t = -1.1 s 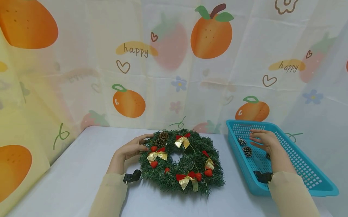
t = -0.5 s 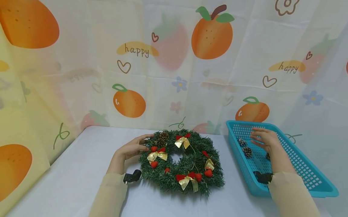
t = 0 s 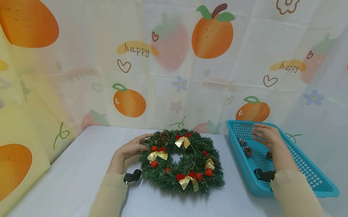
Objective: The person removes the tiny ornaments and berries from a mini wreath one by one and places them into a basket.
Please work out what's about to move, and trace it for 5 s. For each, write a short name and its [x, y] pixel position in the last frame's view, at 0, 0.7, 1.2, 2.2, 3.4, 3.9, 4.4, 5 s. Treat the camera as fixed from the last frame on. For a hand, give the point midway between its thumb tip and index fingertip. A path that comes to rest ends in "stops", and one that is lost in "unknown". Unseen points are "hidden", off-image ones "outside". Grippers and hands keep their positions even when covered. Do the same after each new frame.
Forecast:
right hand: [249, 125] [244, 118] [238, 115] [215, 112] [183, 117] [173, 121] [169, 126] [164, 129]

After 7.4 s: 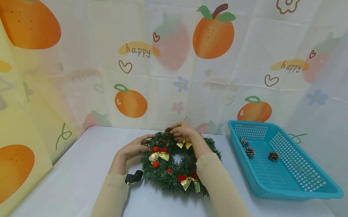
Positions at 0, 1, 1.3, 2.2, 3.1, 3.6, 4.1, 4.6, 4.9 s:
brown pine cone: [169, 132] [176, 127] [181, 125] [199, 120] [221, 119] [232, 119] [240, 120] [247, 124] [248, 128]
right hand: [167, 129] [175, 124] [179, 123] [198, 117] [220, 116] [231, 116] [240, 116] [247, 121] [247, 125]

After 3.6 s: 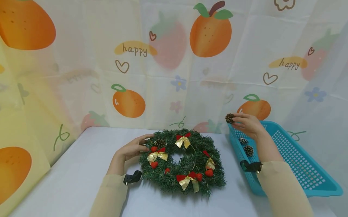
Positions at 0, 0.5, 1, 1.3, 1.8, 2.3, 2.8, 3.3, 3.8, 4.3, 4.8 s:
brown pine cone: [230, 118] [238, 119] [246, 122] [247, 127] [246, 131] [246, 132] [243, 141] stops
right hand: [230, 115] [238, 115] [245, 119] [246, 124] [245, 127] [245, 128] [244, 129] [244, 128] [244, 125] [244, 122] [242, 117]

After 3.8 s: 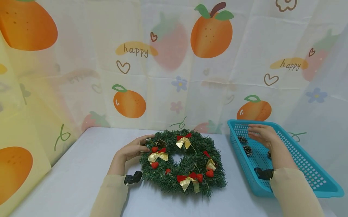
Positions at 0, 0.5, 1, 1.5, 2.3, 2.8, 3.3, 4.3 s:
right hand: [245, 126] [245, 123] [242, 118] [235, 115] [212, 115] [196, 115] [182, 117] [161, 131]

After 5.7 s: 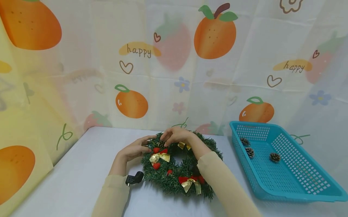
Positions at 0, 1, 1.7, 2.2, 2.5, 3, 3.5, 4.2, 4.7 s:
white-tipped pine cone: [162, 144] [162, 140] [166, 133] [171, 130] [176, 129] [187, 126] [196, 123] [216, 121] [229, 122]
right hand: [160, 142] [160, 136] [164, 129] [170, 126] [175, 125] [187, 123] [196, 120] [215, 119] [227, 119]

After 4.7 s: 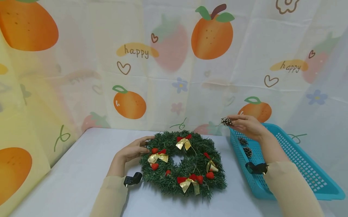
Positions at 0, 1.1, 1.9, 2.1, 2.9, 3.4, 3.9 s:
white-tipped pine cone: [227, 122] [243, 130] [247, 134] [244, 142] stops
right hand: [225, 119] [242, 127] [245, 130] [244, 130] [244, 130] [246, 129] [247, 124]

